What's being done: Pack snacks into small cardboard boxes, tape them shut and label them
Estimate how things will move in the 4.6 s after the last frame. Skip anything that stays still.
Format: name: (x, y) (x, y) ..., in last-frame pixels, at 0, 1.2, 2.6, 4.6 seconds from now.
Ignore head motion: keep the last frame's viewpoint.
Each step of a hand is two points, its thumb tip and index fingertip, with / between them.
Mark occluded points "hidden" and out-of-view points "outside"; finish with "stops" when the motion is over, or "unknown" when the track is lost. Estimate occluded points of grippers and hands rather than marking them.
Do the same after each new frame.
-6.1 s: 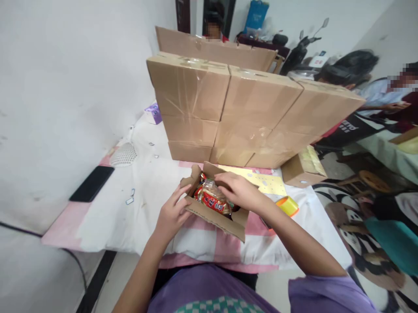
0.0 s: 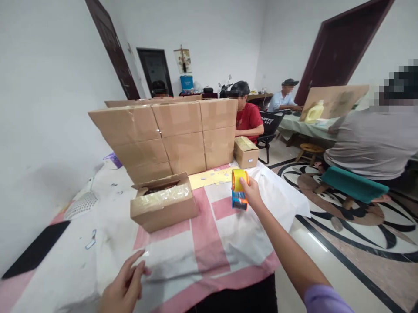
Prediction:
small cardboard box: (164, 204) (164, 198) (167, 198) (258, 163)
left hand: (147, 259)/(145, 249) (143, 189)/(136, 180) (173, 198)/(178, 192) (169, 215)/(173, 213)
right hand: (242, 177)/(238, 181) (180, 186)/(176, 184) (180, 183)/(181, 185) (255, 166)/(274, 157)

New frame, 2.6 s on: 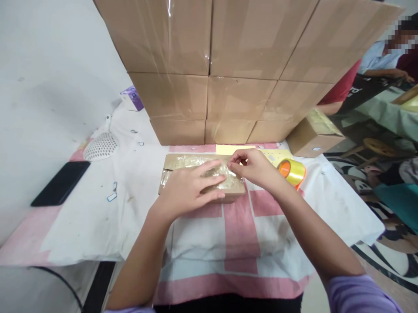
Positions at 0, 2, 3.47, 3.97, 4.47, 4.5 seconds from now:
small cardboard box: (202, 177) (339, 161) (338, 156) stops
left hand: (220, 190)/(223, 179) (200, 196)/(206, 195) unknown
right hand: (228, 166)/(230, 169) (340, 168)/(382, 164) unknown

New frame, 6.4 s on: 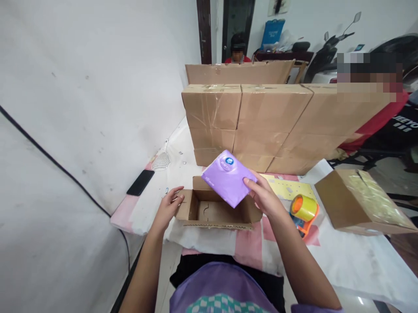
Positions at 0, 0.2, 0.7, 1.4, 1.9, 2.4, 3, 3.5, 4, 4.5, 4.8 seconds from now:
small cardboard box: (217, 209) (219, 209) (221, 210) (224, 211) (223, 209) (225, 201) (229, 203) (228, 204) (232, 207) stops
purple tissue pack: (229, 178) (218, 204) (221, 208) (219, 208) (222, 197) (222, 197) hidden hidden hidden hidden hidden
left hand: (186, 194)/(184, 188) (189, 194)/(188, 188) (189, 195)/(188, 189) (189, 196)/(188, 189) (186, 245)/(204, 205) (201, 210)/(198, 191) (208, 214)/(223, 202) (228, 217)/(230, 201) (229, 218)/(229, 205) (224, 218)/(228, 207) (223, 217)/(226, 205)
right hand: (243, 179)/(237, 169) (227, 193)/(223, 188) (225, 204)/(226, 194) (233, 205)/(234, 201) (264, 213)/(265, 193) (265, 204)/(263, 188) (256, 212)/(252, 202) (253, 214)/(246, 204) (253, 217)/(246, 205) (313, 229)/(321, 222) (323, 215)/(322, 210)

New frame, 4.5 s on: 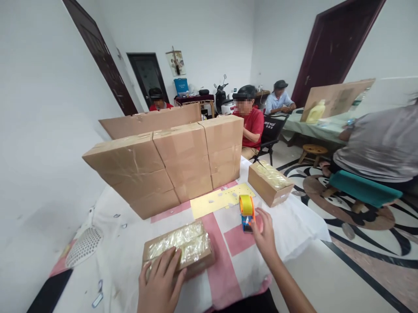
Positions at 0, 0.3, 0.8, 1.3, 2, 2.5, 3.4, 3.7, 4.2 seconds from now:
orange and blue tape dispenser with yellow tape: (247, 212) (248, 213) (248, 219) (218, 235) (244, 223) (273, 242) (253, 247) (263, 209) (260, 207)
left hand: (180, 268)/(181, 251) (178, 266)/(178, 249) (174, 259)/(180, 247) (211, 255)/(212, 246) unknown
right hand: (252, 220)/(254, 210) (253, 203)/(254, 199) (245, 209)/(244, 209) (226, 237)/(215, 225) (259, 203)/(249, 202) (289, 217)/(276, 225) (251, 234)/(243, 225) (257, 198)/(256, 201) (206, 254)/(208, 239)

